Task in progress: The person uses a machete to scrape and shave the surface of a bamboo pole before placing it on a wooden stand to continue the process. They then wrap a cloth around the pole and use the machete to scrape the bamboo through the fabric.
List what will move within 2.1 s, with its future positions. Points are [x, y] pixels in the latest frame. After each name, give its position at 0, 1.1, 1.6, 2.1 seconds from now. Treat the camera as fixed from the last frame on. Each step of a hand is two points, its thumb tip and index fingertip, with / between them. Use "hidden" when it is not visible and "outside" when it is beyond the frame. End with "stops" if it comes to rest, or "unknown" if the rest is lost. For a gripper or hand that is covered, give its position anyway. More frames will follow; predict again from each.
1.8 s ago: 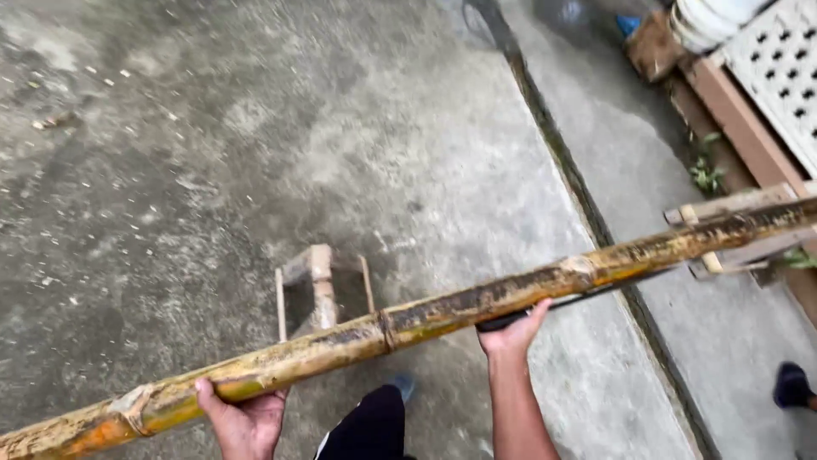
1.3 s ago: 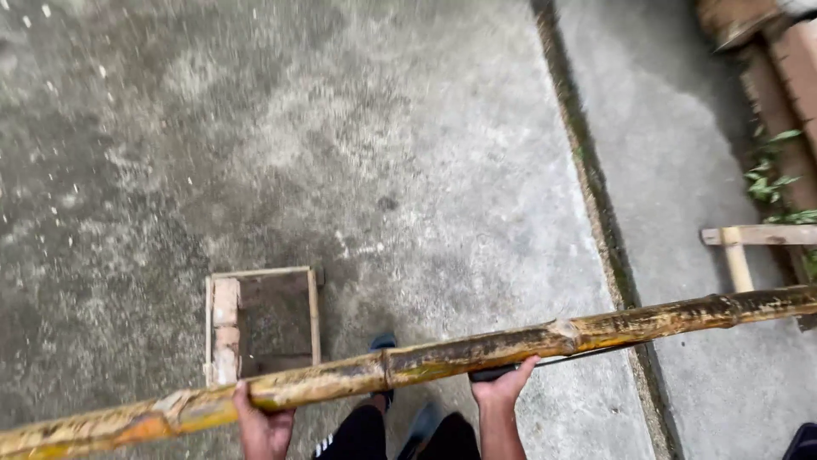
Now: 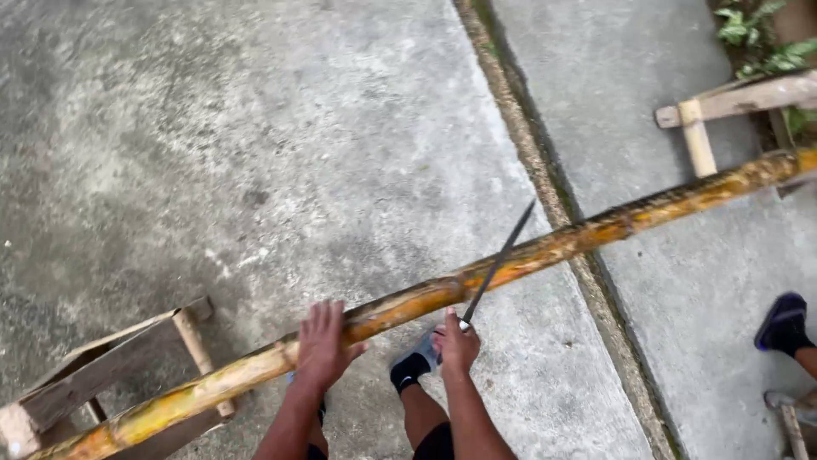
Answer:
yellow bamboo pole: [383, 314] [694, 254] [731, 238] [719, 233]
machete: [494, 271] [751, 210] [800, 113] [778, 126]
wooden stand: [740, 134] [740, 134] outside [810, 128]
left hand: [361, 347]/[330, 303] [662, 284]/[652, 250] [721, 256]/[697, 222] [696, 242]/[684, 229]
right hand: [458, 309]/[452, 319] [780, 248]/[780, 250] outside [816, 148]/outside

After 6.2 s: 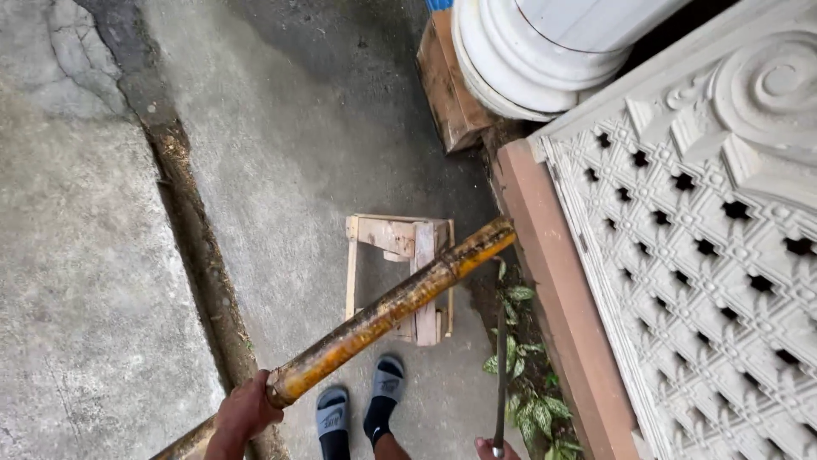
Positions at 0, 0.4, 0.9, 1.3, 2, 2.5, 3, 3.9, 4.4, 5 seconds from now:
yellow bamboo pole: [345, 342] [354, 328] [353, 325] [355, 331] [326, 331] [337, 335] [368, 329] [351, 321] [339, 336] [295, 354]
machete: hidden [519, 347] [574, 332] [556, 353] [555, 391] [519, 344] [538, 255] [524, 271] [496, 241] [451, 202]
wooden stand: [400, 275] [400, 275] [400, 275] [400, 275] [400, 275] [400, 275] [400, 211] [403, 224] [371, 225] [384, 227]
left hand: [275, 419]/[266, 382] [278, 406]/[270, 374] [280, 405]/[272, 371] [276, 407]/[270, 374] [263, 400]/[253, 365] [262, 414]/[257, 381] [272, 396]/[261, 378] [249, 393]/[244, 367] [257, 406]/[256, 377] [269, 400]/[254, 359]

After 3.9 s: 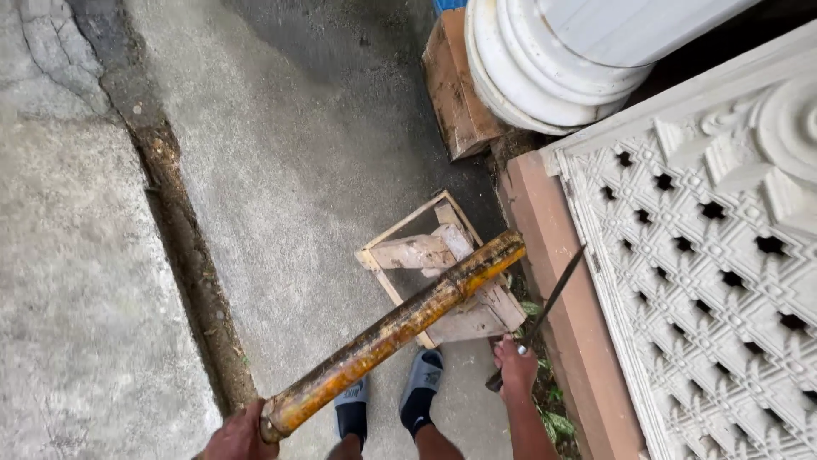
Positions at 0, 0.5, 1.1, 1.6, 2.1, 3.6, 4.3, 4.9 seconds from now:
yellow bamboo pole: [370, 349] [359, 367] [319, 392] outside outside outside outside outside
machete: [549, 307] [528, 281] [481, 237] [464, 238] [234, 382] outside outside outside
wooden stand: [440, 271] [418, 274] [423, 269] [425, 271] [397, 249] stops
left hand: [270, 429]/[263, 401] [279, 444]/[275, 412] [295, 442]/[277, 398] [306, 446]/[276, 406] outside outside outside outside
right hand: [508, 337]/[506, 341] [506, 341]/[508, 346] [487, 297]/[494, 296] [482, 297]/[492, 290] [301, 419]/[314, 400] outside outside outside

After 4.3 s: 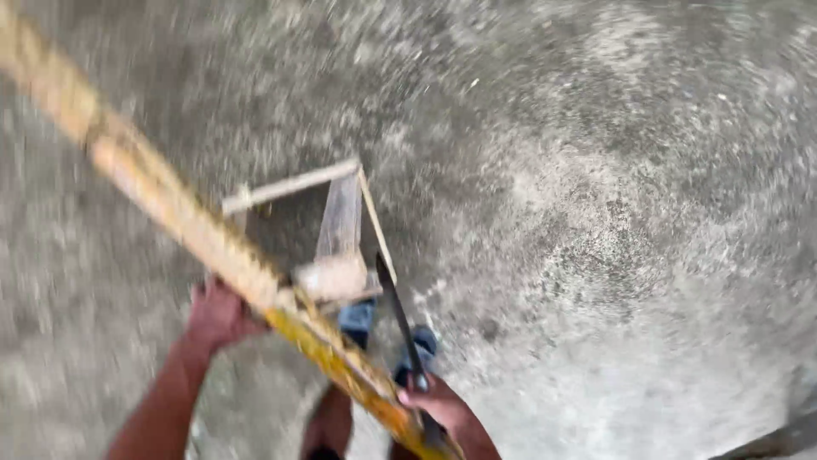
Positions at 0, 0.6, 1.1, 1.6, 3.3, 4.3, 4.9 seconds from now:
yellow bamboo pole: [249, 275] [275, 234] [338, 138] outside outside outside outside
machete: [402, 326] [439, 290] [504, 269] [697, 136] outside outside outside
wooden stand: [306, 243] [326, 213] [407, 187] outside outside hidden hidden
left hand: [269, 318]/[255, 264] [298, 300]/[288, 260] [405, 182]/[376, 165] [540, 33]/outside unknown
right hand: [396, 385]/[405, 381] [425, 363]/[439, 364] [520, 305]/[522, 299] [657, 192]/[662, 205] outside outside outside

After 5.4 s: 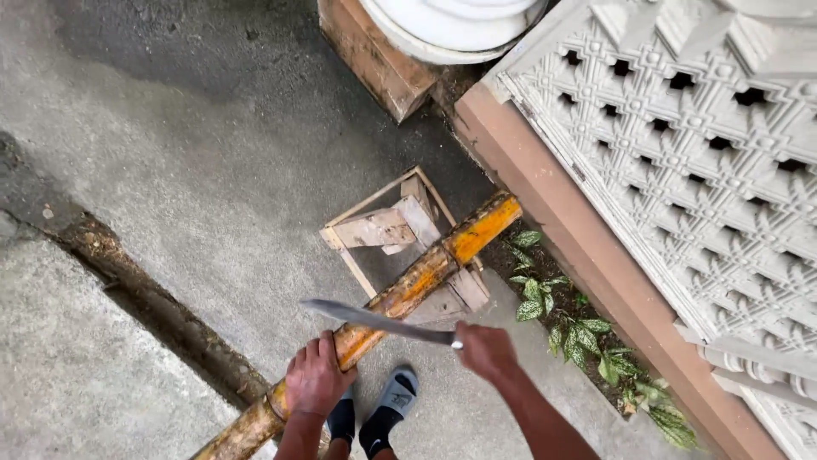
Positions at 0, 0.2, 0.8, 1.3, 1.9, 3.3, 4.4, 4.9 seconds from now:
yellow bamboo pole: [357, 336] [360, 338] [338, 363] [334, 367] [303, 386] [324, 374] [321, 380] [315, 382]
machete: [389, 325] [451, 285] [474, 259] [406, 333] [475, 266] [481, 264] [467, 257] [390, 325]
left hand: [352, 369]/[326, 329] [348, 370]/[321, 333] [354, 364]/[327, 335] [356, 369]/[327, 348] [350, 380]/[323, 347] [350, 380]/[322, 358] [346, 374]/[315, 354] [349, 371]/[315, 353]
right hand: [466, 326]/[473, 323] [478, 316]/[488, 314] [477, 323]/[485, 315] [473, 334]/[481, 329] [491, 328]/[503, 329] [491, 321]/[497, 323] [482, 308]/[487, 305] [467, 334]/[471, 334]

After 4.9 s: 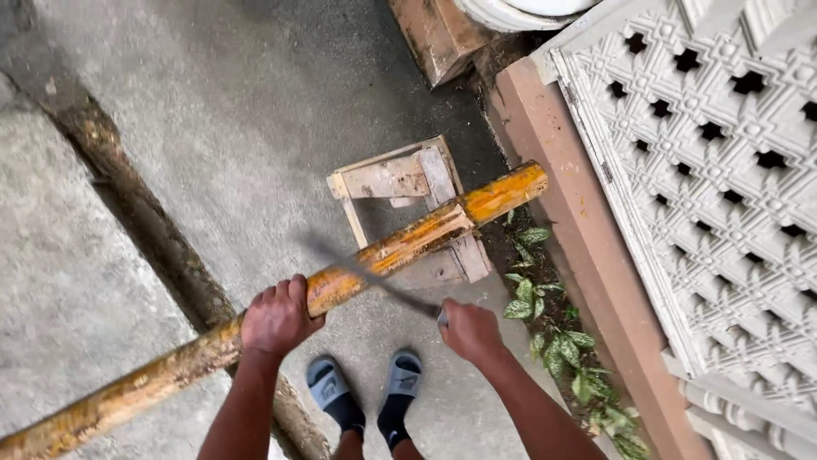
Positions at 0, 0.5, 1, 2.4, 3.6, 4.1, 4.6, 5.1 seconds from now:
yellow bamboo pole: [287, 309] [285, 309] [282, 313] [246, 309] [252, 311] stops
machete: [377, 280] [542, 240] [388, 285] [454, 255] [485, 250] [495, 267] [398, 278] [370, 315]
left hand: [324, 313]/[292, 285] [321, 316]/[290, 283] [311, 327]/[287, 295] [214, 362]/[188, 332] [221, 353]/[187, 330] [224, 353]/[190, 324] [225, 355]/[192, 329] [220, 355]/[186, 322]
right hand: [456, 304]/[459, 307] [522, 295]/[537, 307] [436, 322]/[447, 313] [478, 293]/[478, 297] [476, 293]/[473, 289] [480, 319]/[495, 323] [437, 320]/[453, 316] [435, 333]/[451, 327]

